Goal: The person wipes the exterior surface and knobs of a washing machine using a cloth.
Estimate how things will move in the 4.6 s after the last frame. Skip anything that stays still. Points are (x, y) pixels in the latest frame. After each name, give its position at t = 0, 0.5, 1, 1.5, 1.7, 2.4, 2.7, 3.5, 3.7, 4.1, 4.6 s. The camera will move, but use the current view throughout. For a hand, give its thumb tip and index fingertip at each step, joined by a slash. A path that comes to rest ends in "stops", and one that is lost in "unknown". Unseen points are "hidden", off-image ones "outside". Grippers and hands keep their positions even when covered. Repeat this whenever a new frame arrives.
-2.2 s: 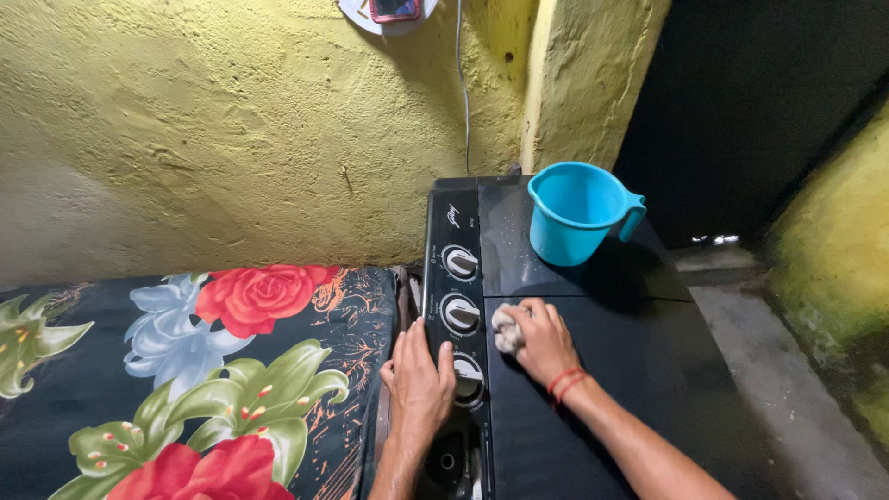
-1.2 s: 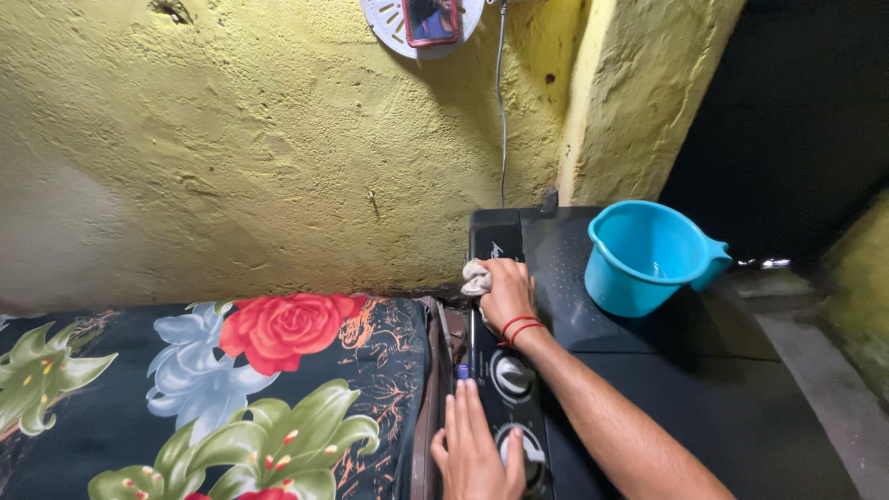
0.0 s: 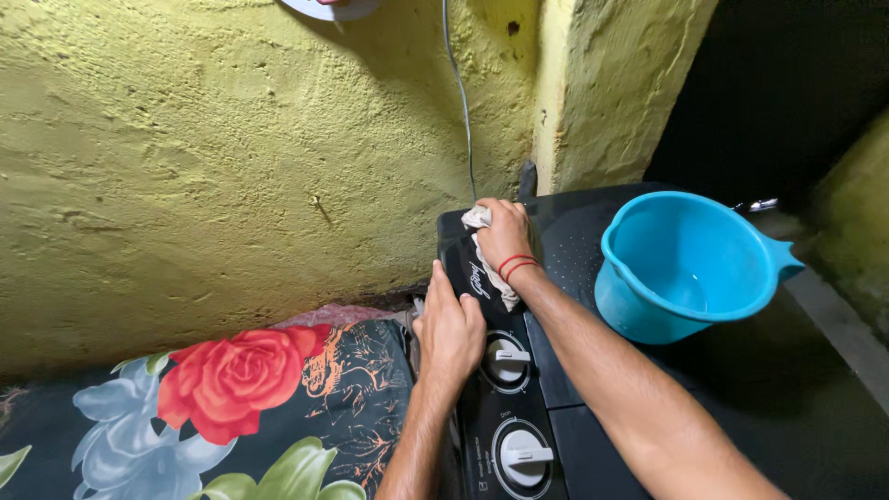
off-white cleaning cloth: (481, 229) (501, 322) (518, 387) outside outside outside outside (638, 478) (635, 480) outside (650, 489)
turquoise plastic mug: (682, 267) (682, 267) (682, 267) (682, 267) (682, 267) (682, 267) (682, 267) (682, 267) (682, 267) (657, 298) (627, 449)
left hand: (463, 293)/(431, 262) (450, 292)/(432, 274) (456, 371)/(439, 349) (468, 469)/(454, 426) (476, 498)/(456, 447) outside/(456, 473) outside/(464, 489) (635, 382)/(581, 357) (651, 320)/(580, 314) (610, 308)/(597, 306) (558, 486)/(552, 466)
right hand: (489, 225)/(478, 205) (518, 327)/(488, 308) (523, 388)/(508, 375) outside outside outside outside (650, 461)/(640, 439) (643, 491)/(636, 431) outside/(653, 455) (663, 471)/(646, 419)

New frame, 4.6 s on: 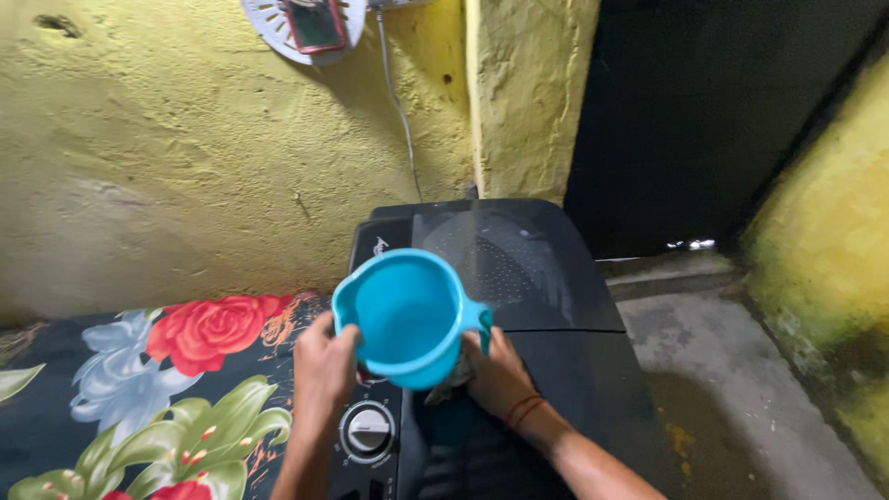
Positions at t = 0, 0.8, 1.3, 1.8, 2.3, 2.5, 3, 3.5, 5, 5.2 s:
off-white cleaning cloth: (453, 378) (486, 347) (490, 344) (472, 347) (416, 344) (392, 329) (395, 249) (403, 272) (462, 273) (505, 300)
turquoise plastic mug: (404, 318) (440, 439) (407, 435) stops
left hand: (353, 329)/(362, 327) (388, 445)/(381, 427) (552, 434)/(473, 405) (581, 393)/(536, 371) (482, 319)/(429, 341) (451, 297)/(402, 317) (452, 236)/(407, 250) (478, 336)/(442, 354) (481, 355)/(456, 365) (480, 353)/(454, 367)
right hand: (464, 368)/(458, 332) (470, 386)/(480, 316) (479, 367)/(496, 304) (473, 367)/(466, 317) (436, 353)/(412, 340) (419, 341)/(395, 339) (415, 263)/(393, 253) (414, 273)/(398, 262) (482, 270)/(466, 270) (531, 305)/(518, 303)

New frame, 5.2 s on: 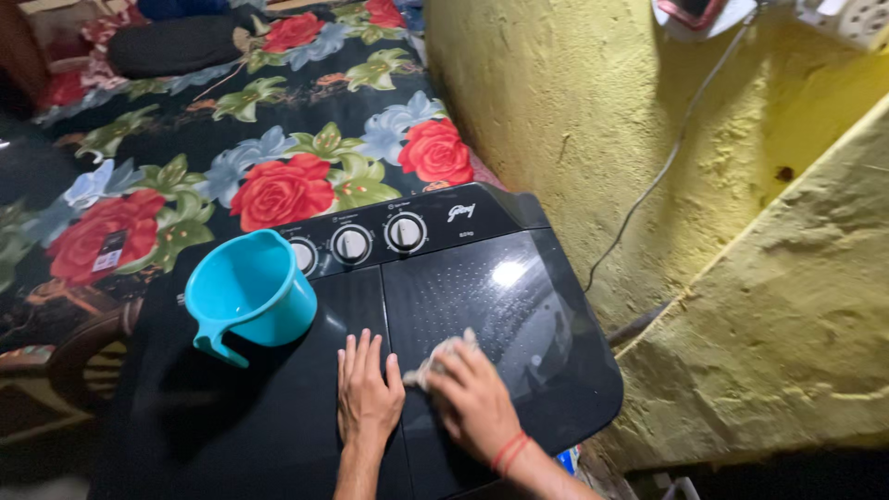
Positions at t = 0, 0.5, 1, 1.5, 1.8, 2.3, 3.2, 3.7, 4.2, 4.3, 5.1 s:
off-white cleaning cloth: (436, 362) (525, 316) (534, 224) (523, 205) (531, 235) (542, 352) (545, 373) (434, 421) (586, 353) (596, 347) (550, 252)
left hand: (392, 355)/(377, 334) (399, 354)/(378, 335) (407, 355)/(383, 336) (406, 355)/(383, 337) (405, 355)/(382, 336) (401, 353)/(380, 334) (398, 356)/(381, 338) (403, 353)/(384, 333) (541, 366)/(507, 322) (573, 356)/(539, 313) (553, 251)/(530, 231)
right hand: (446, 400)/(431, 377) (548, 339)/(531, 310) (543, 231)/(538, 215) (528, 212)/(526, 200) (543, 247)/(537, 229) (543, 387)/(526, 353) (522, 390)/(540, 344) (428, 442)/(441, 391) (602, 344)/(618, 321) (613, 338)/(624, 325) (554, 243)/(561, 232)

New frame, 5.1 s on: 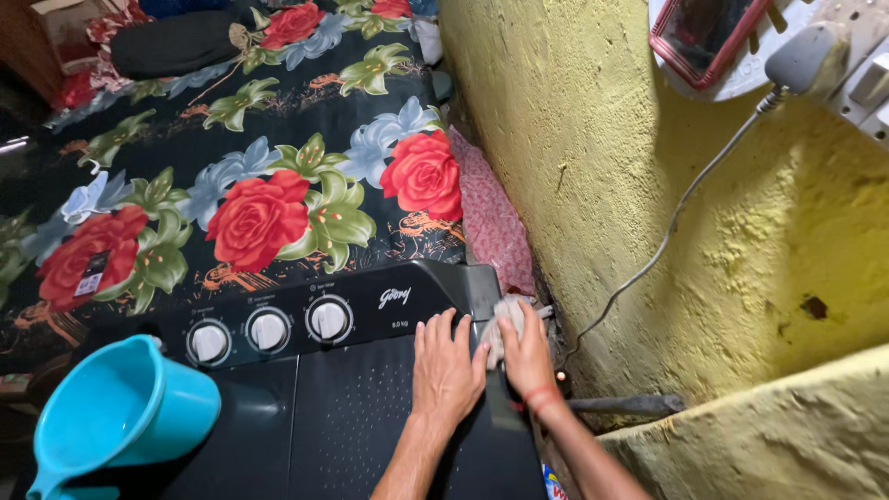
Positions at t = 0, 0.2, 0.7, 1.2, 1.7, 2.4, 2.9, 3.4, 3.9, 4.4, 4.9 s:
off-white cleaning cloth: (503, 326) (497, 288) (518, 353) (527, 383) (501, 317) (504, 362) (512, 295) (464, 278) (464, 328) (460, 406) (449, 379)
left hand: (487, 347)/(464, 316) (489, 336)/(470, 309) (516, 346)/(504, 317) (520, 352)/(504, 326) (506, 304)/(498, 281) (506, 287)/(507, 272) (496, 289)/(488, 261) (447, 340)/(420, 310) (410, 387)/(379, 361) (352, 448)/(321, 417) (317, 441)/(295, 404)
right hand: (505, 318)/(520, 299) (498, 282)/(498, 269) (519, 348)/(515, 334) (536, 395)/(529, 368) (509, 325)/(504, 301) (513, 359)/(509, 355) (518, 290)/(504, 283) (454, 279)/(461, 266) (453, 337)/(463, 321) (387, 416)/(390, 388) (380, 362)/(392, 335)

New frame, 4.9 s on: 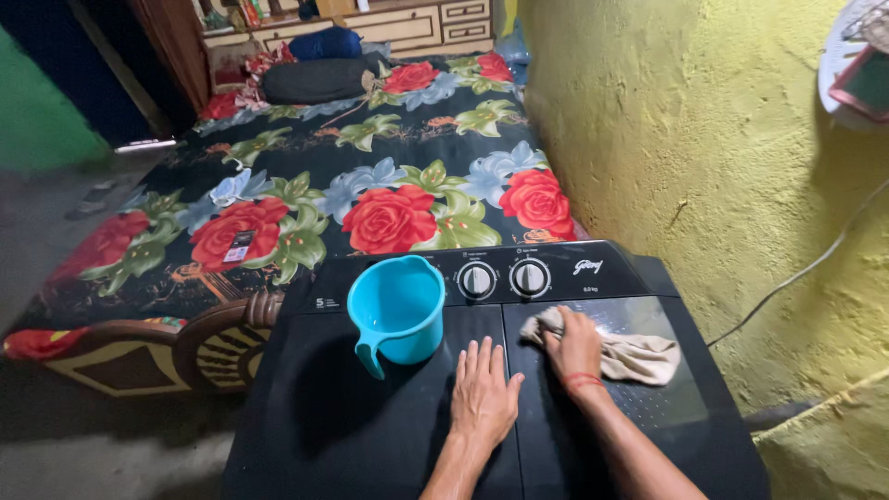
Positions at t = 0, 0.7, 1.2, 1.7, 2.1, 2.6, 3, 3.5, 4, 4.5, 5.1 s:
off-white cleaning cloth: (618, 350) (541, 328) (583, 312) (655, 335) (605, 357) (461, 391) (396, 396) (349, 353) (324, 308) (331, 261) (344, 284)
left hand: (520, 377)/(496, 346) (486, 362)/(472, 341) (547, 358)/(531, 336) (610, 364)/(588, 330) (552, 390)/(529, 347) (460, 428)/(452, 390) (387, 423)/(388, 387) (356, 388)/(339, 339) (316, 333)/(306, 293) (330, 289)/(321, 255) (345, 310)/(353, 281)
right hand: (547, 332)/(561, 309) (478, 322)/(493, 305) (587, 312)/(596, 289) (663, 334)/(681, 319) (608, 363)/(624, 347) (460, 413)/(480, 385) (400, 421)/(414, 397) (336, 366)/(349, 348) (315, 322)/(322, 302) (320, 280)/(327, 254) (351, 309)/(365, 292)

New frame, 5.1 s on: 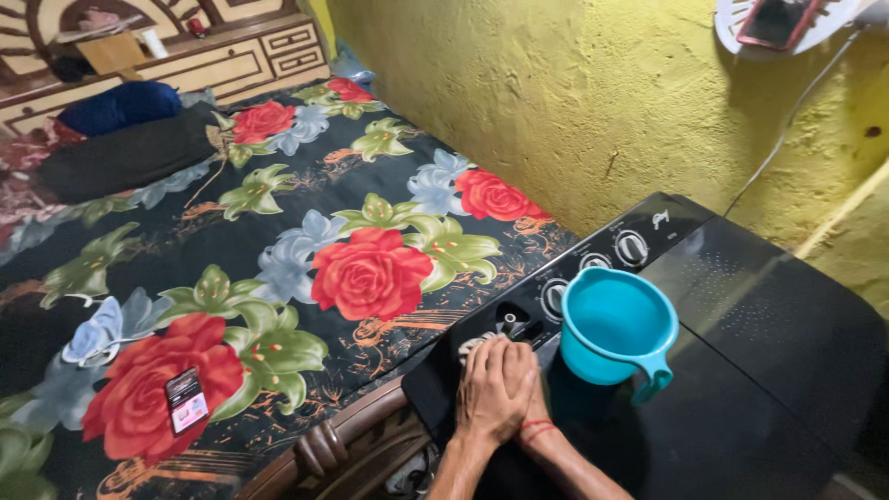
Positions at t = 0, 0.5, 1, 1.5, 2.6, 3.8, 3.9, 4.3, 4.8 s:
off-white cleaning cloth: (476, 347) (503, 393) (497, 368) (499, 382) (495, 375) (508, 367) (507, 370) (503, 367) (492, 370)
left hand: (527, 371)/(502, 338) (472, 330)/(462, 321) (473, 330)/(462, 319) (472, 331)/(460, 317) (482, 345)/(473, 323) (496, 361)/(494, 357) (496, 363)/(494, 357) (494, 364)/(492, 358) (486, 373)/(485, 356)
right hand: (486, 372)/(491, 345) (510, 374)/(520, 360) (496, 322)/(497, 318) (490, 340)/(494, 329) (491, 359)/(494, 335) (517, 339)/(516, 328) (520, 333)/(521, 326) (500, 339)/(510, 334) (500, 340)/(500, 338)

